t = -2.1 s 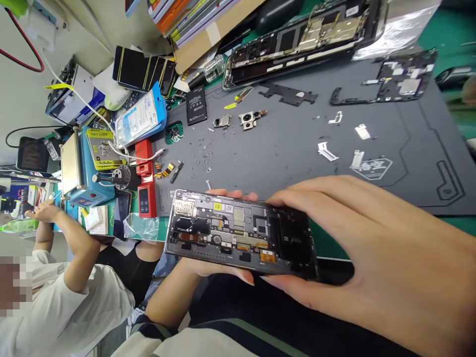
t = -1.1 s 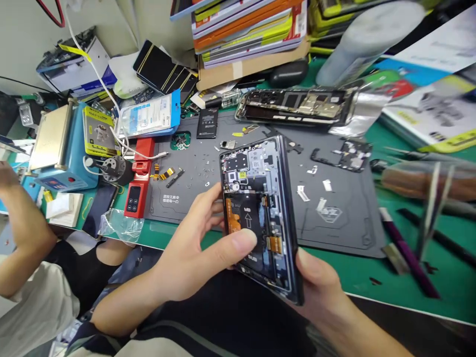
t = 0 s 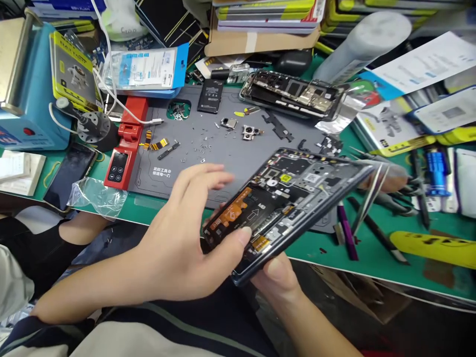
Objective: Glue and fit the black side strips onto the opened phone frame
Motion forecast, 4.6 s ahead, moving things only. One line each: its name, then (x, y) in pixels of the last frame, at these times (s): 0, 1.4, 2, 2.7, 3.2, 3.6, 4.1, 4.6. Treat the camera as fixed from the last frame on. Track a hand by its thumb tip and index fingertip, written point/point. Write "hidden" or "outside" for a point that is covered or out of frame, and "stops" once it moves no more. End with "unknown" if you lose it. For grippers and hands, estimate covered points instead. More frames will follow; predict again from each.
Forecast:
opened foldable phone frame: (277, 210) (312, 228) (316, 233) (303, 234) (285, 228) (288, 225) stops
left hand: (246, 234)/(243, 180) (233, 266)/(255, 250) (240, 271)/(262, 255) (248, 291)/(232, 208) (235, 273)/(239, 240) (235, 264)/(244, 255) (237, 259)/(245, 259) (235, 260)/(243, 266)
right hand: (262, 261)/(217, 213) (242, 270)/(239, 204) (241, 278)/(239, 210) unknown

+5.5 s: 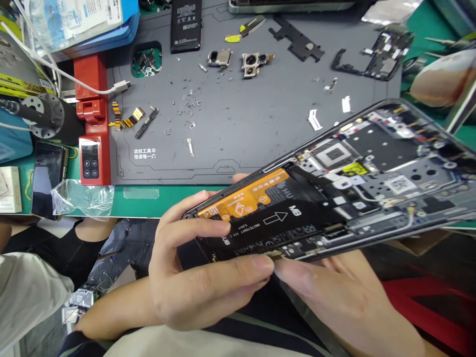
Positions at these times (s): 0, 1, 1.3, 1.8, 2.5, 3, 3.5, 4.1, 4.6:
opened foldable phone frame: (321, 195) (323, 194) (324, 193) (311, 198) (315, 198) (335, 199) (336, 194) (326, 196) (323, 195)
left hand: (249, 262)/(259, 264) (250, 259)/(260, 255) (251, 259)/(258, 256) (259, 262)/(258, 247) (254, 277)/(265, 250) (250, 243)/(260, 243) (245, 232)/(252, 240) (247, 231)/(249, 237) (243, 234)/(250, 237)

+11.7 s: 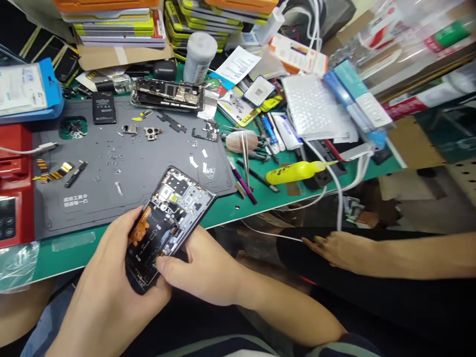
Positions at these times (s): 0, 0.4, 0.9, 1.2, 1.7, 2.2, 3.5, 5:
opened foldable phone frame: (167, 224) (170, 215) (173, 208) (175, 205) (174, 201) (170, 197) (167, 190) (164, 195)
left hand: (154, 260)/(146, 209) (156, 254)/(139, 214) (159, 254)/(169, 233) (158, 251)/(171, 231) (161, 249)/(171, 229) (156, 245)/(165, 217) (157, 214)/(159, 209) (154, 222)/(156, 217)
right hand: (161, 262)/(149, 250) (171, 232)/(166, 221) (175, 229)/(171, 221) (177, 226)/(173, 216) (174, 222)/(173, 214) (166, 218)/(166, 204) (165, 216)/(162, 203) (159, 216)/(160, 211)

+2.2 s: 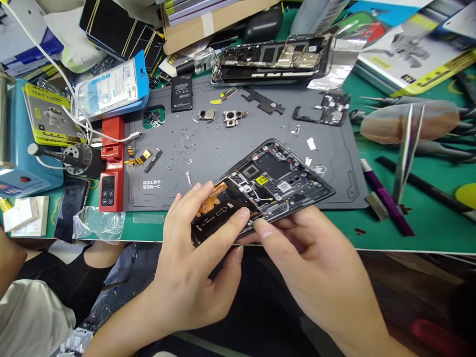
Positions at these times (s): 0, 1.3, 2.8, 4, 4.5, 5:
opened foldable phone frame: (254, 193) (250, 184) (245, 189) (245, 190) (243, 191) (240, 196)
left hand: (225, 243)/(245, 216) (232, 210)/(236, 205) (229, 218)/(233, 214) (228, 223)/(232, 220) (230, 231)/(237, 220) (235, 250)/(200, 195)
right hand: (248, 218)/(248, 201) (243, 214)/(241, 198) (235, 213)/(236, 207) unknown

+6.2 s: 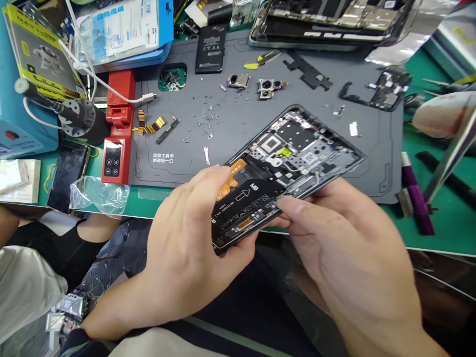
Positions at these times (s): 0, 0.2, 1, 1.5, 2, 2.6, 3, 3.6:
opened foldable phone frame: (274, 176) (269, 175) (254, 175) (251, 209) (274, 215) (296, 211) (283, 222) (263, 214)
left hand: (243, 220)/(236, 173) (240, 220)/(237, 172) (227, 216)/(206, 154) (266, 287)/(272, 202) (305, 287)/(254, 189) (294, 284)/(245, 192) (310, 288)/(237, 198) (233, 250)/(293, 217)
right hand: (271, 195)/(268, 177) (263, 194)/(261, 176) (239, 204)/(245, 175) (269, 212)/(248, 168) (289, 190)/(314, 95) unknown

